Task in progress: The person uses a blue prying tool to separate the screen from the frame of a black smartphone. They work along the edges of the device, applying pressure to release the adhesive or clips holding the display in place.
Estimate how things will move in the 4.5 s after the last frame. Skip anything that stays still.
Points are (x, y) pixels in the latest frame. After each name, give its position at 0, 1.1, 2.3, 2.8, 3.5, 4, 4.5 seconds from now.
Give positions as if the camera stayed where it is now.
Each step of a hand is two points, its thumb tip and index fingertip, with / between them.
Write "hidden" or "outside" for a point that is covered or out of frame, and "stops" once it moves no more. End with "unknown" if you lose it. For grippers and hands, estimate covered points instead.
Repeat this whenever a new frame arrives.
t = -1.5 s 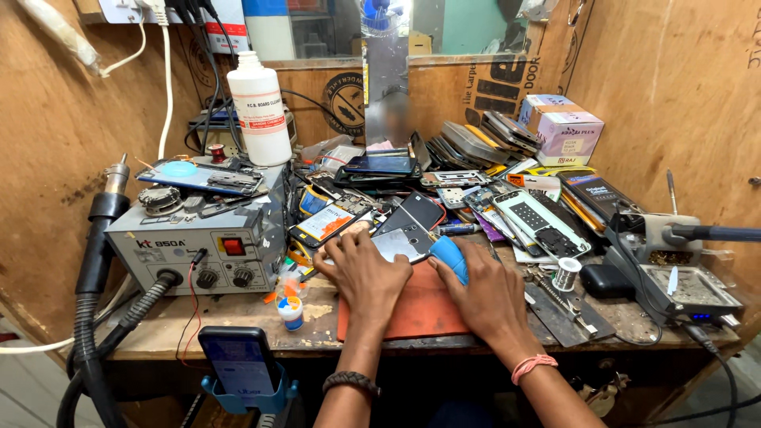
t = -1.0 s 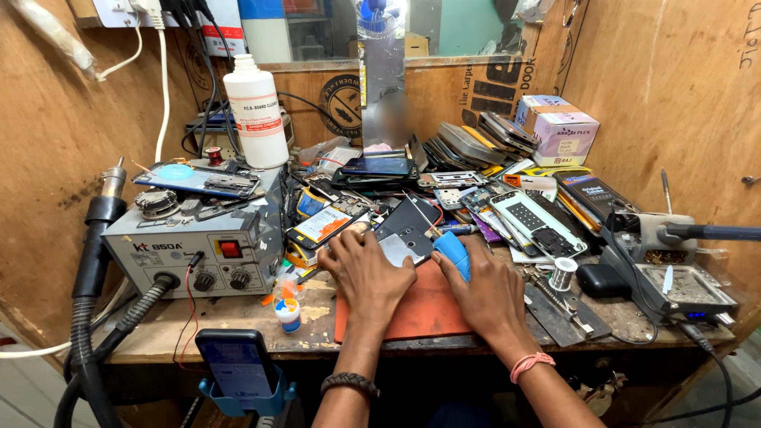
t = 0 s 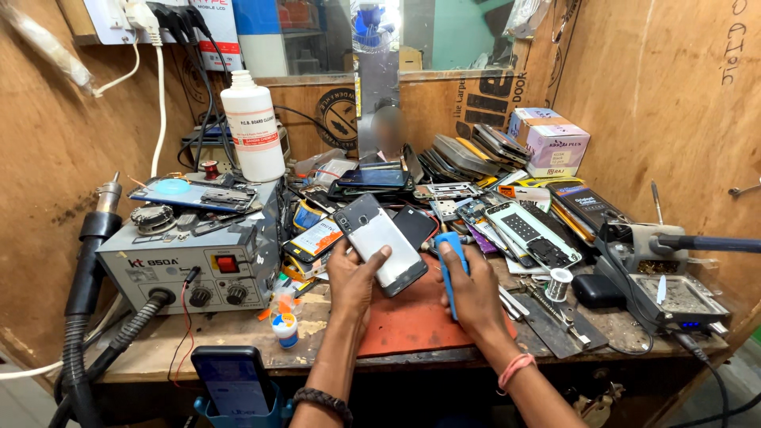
black smartphone with silver panel: (380, 244) (397, 242) (382, 231) stops
left hand: (388, 249)/(366, 230) (400, 259)/(384, 230) (368, 235)/(364, 230) stops
right hand: (446, 245)/(439, 259) (431, 252)/(428, 245) (432, 251)/(426, 247) (431, 253)/(426, 248) stops

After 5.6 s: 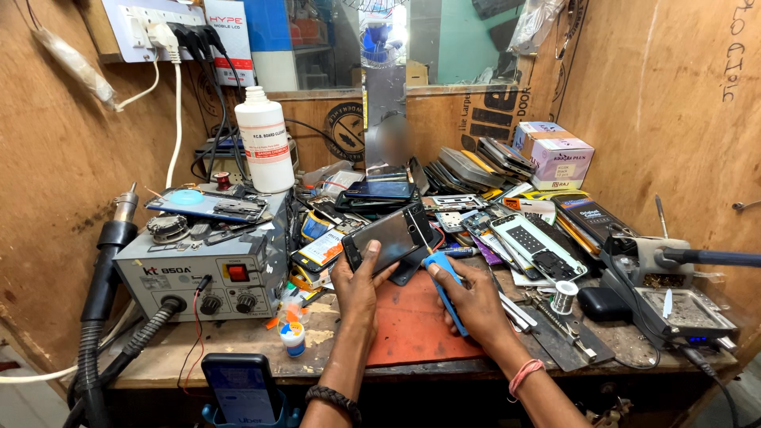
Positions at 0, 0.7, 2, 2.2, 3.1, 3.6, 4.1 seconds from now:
right hand: (433, 268)/(429, 259) (427, 271)/(422, 280) (425, 275)/(418, 262) (428, 272)/(420, 275) (433, 270)/(426, 266) stops

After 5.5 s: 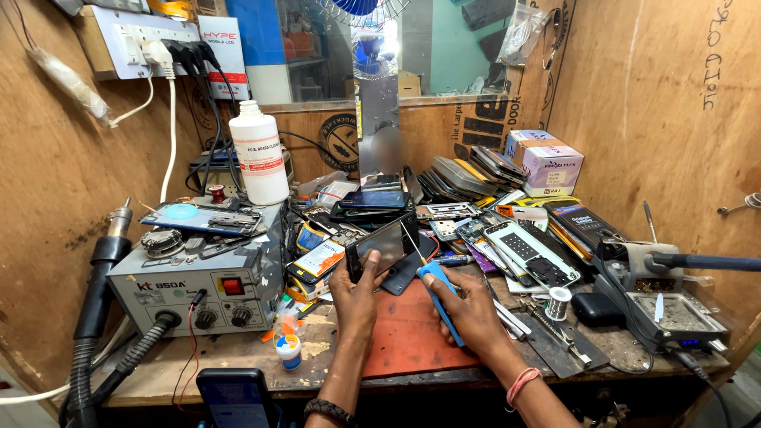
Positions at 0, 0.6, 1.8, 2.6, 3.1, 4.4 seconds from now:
right hand: (427, 278)/(421, 274) (427, 279)/(421, 273) (425, 279)/(418, 277) (422, 284)/(413, 277) (421, 285)/(414, 272) (412, 295)/(409, 276)

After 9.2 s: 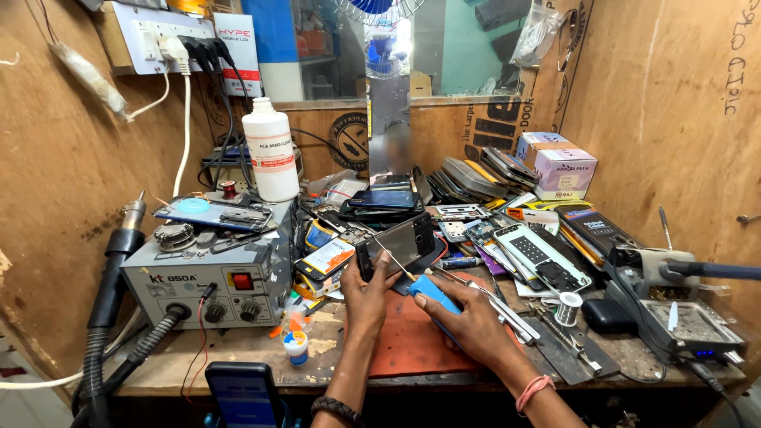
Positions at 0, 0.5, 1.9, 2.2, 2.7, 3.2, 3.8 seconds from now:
black smartphone with silver panel: (396, 246) (397, 247) (389, 269) (390, 269) (402, 284) (405, 291) (404, 303)
blue prying tool with metal tip: (436, 301) (433, 301) (445, 294) (447, 291) (459, 289) (465, 288) (465, 286)
left hand: (386, 253)/(383, 245) (387, 252)/(387, 246) (388, 247)/(381, 243) (385, 248)/(379, 243) (393, 254)/(375, 247) (376, 311)/(357, 302) (349, 363)/(339, 354)
right hand: (420, 300)/(418, 278) (414, 306)/(414, 281) (433, 285)/(431, 286) (436, 280)/(433, 288) (429, 303)/(442, 282) (437, 300)/(451, 280) (435, 301)/(452, 282)

